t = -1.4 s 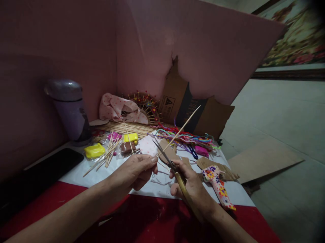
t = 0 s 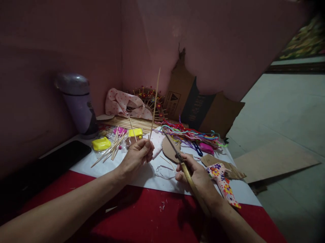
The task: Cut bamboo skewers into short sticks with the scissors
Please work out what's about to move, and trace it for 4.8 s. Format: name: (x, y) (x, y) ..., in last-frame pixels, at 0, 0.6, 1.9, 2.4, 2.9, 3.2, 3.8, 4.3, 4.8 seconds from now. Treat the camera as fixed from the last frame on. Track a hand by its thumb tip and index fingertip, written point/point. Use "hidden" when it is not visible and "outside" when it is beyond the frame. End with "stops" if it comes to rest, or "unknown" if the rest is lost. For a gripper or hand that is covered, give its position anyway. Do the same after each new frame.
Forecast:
bamboo skewer sticks: (153, 122) (157, 119) (160, 128) (169, 137) (172, 144) (173, 144) stops
left hand: (154, 141)/(151, 150) (154, 148)/(155, 159) (157, 146)/(151, 156) (159, 149)/(152, 162) (161, 153)/(154, 166) (164, 153)/(154, 167) stops
right hand: (173, 173)/(175, 159) (174, 170)/(177, 158) (170, 179)/(173, 164) (173, 183)/(173, 165) (174, 186)/(173, 166) (174, 186)/(173, 167) (178, 184)/(174, 168) (179, 185)/(173, 168) (173, 185)/(174, 171)

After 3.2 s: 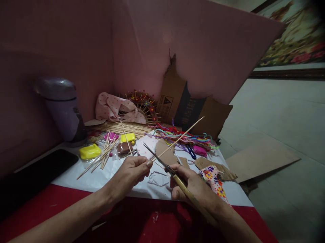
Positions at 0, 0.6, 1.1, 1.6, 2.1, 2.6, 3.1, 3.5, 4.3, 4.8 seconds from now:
gold-handled scissors: (175, 178) (176, 175) (176, 175) (175, 176) (175, 177) (174, 176) (172, 175) (173, 178) (172, 175) (157, 180)
bamboo skewer sticks: (165, 151) (164, 152) (164, 152) (163, 152) (160, 151) (160, 150) (157, 156) (158, 155) (142, 135) (165, 153)
left hand: (156, 160)/(146, 175) (155, 161)/(147, 175) (156, 160)/(147, 176) (156, 162)/(146, 176) (154, 161)/(146, 176) (153, 159)/(145, 173) (150, 166)/(143, 176) (151, 164)/(141, 177) (141, 146)/(134, 158) (153, 162)/(146, 176)
right hand: (167, 195)/(167, 173) (171, 193)/(167, 174) (171, 194)/(167, 174) (166, 194)/(167, 177) (163, 194)/(168, 183) (163, 191)/(165, 176) (163, 193)/(164, 174) (164, 193)/(167, 181) (164, 187)/(167, 163) (174, 177)/(166, 169)

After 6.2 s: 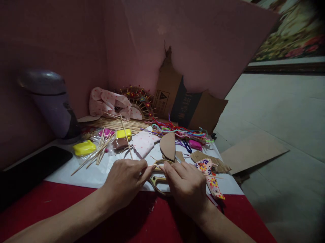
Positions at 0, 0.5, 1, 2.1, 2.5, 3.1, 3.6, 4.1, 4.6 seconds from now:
bamboo skewer sticks: (158, 166) (154, 164) (152, 163) (141, 178) (141, 179) (145, 173) (145, 177) (144, 167) (137, 150)
left hand: (153, 167)/(142, 176) (151, 165)/(141, 173) (154, 163)/(149, 182) (151, 158)/(154, 168) (151, 158)/(153, 166) (150, 155)/(151, 163) (153, 160)/(155, 168) (149, 152)/(146, 161) (140, 148)/(139, 150)
right hand: (164, 168)/(164, 165) (163, 171)/(160, 165) (175, 164)/(170, 167) (174, 167)/(164, 165) (171, 171)/(161, 170) (168, 180)/(156, 181) (162, 199)/(150, 207) (164, 198)/(148, 198) (165, 188)/(154, 189)

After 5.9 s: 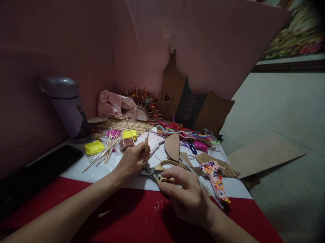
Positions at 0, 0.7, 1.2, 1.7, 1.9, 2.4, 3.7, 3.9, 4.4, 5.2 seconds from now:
bamboo skewer sticks: (147, 147) (148, 149) (148, 150) (151, 150) (153, 153) (161, 165) (166, 169) stops
left hand: (149, 154)/(150, 155) (150, 156)/(149, 158) (149, 158)/(150, 161) (153, 162)/(154, 165) (154, 163)/(156, 167) (163, 175)/(166, 178) (157, 181)/(165, 183) (158, 181)/(166, 183) (157, 182)/(166, 182) (157, 184)/(166, 182)
right hand: (171, 188)/(159, 188) (170, 187)/(160, 189) (168, 187)/(160, 189) (167, 186)/(159, 189) (168, 185)/(160, 188) (169, 183)/(161, 186) (168, 183)/(161, 183) (166, 183)/(159, 183) stops

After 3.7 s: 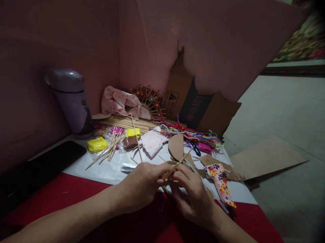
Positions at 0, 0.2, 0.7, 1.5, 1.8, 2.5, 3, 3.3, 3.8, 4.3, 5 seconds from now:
gold-handled scissors: (164, 186) (164, 186) (164, 186) (164, 186) (164, 186) (164, 186) (164, 186) (164, 186) (164, 186) (164, 186) (167, 176)
bamboo skewer sticks: (173, 169) (172, 169) (173, 170) (170, 170) (168, 171) (167, 179) (169, 178) (167, 179) (161, 171) (158, 167) (150, 162)
left hand: (163, 182)/(171, 184) (164, 181)/(172, 184) (163, 183)/(172, 183) (163, 184)/(173, 184) (168, 186)/(176, 180) (176, 190)/(179, 172) (173, 170)/(175, 170) (175, 167)/(174, 175) (170, 161)/(169, 169) (169, 159)/(166, 166) (162, 152)/(158, 160)
right hand: (175, 184)/(168, 184) (172, 185)/(165, 184) (173, 185)/(163, 183) (172, 185)/(162, 184) (172, 184)/(165, 184) (167, 172)/(171, 181) (168, 173)/(174, 184) (165, 174)/(170, 185) (168, 172)/(167, 181) (210, 142)/(207, 150) (182, 184)/(170, 165)

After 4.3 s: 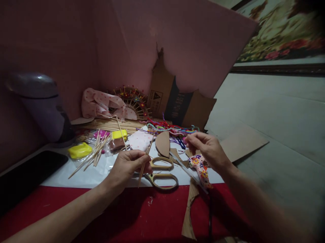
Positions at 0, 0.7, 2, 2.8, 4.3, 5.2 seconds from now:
gold-handled scissors: (153, 173) (152, 172) (173, 171) (170, 173) (167, 176) (166, 174)
bamboo skewer sticks: (144, 165) (135, 162) (147, 156) (147, 157) (144, 156) (142, 150)
left hand: (153, 156)/(151, 163) (146, 151)/(143, 159) (148, 157)/(146, 167) (147, 158)/(145, 169) (146, 156)/(143, 168) (143, 153)/(139, 165)
right hand: (188, 136)/(187, 144) (168, 178)/(156, 162) (172, 193)/(174, 175) (169, 187)/(169, 178) (161, 188)/(164, 178) (159, 185)/(163, 177)

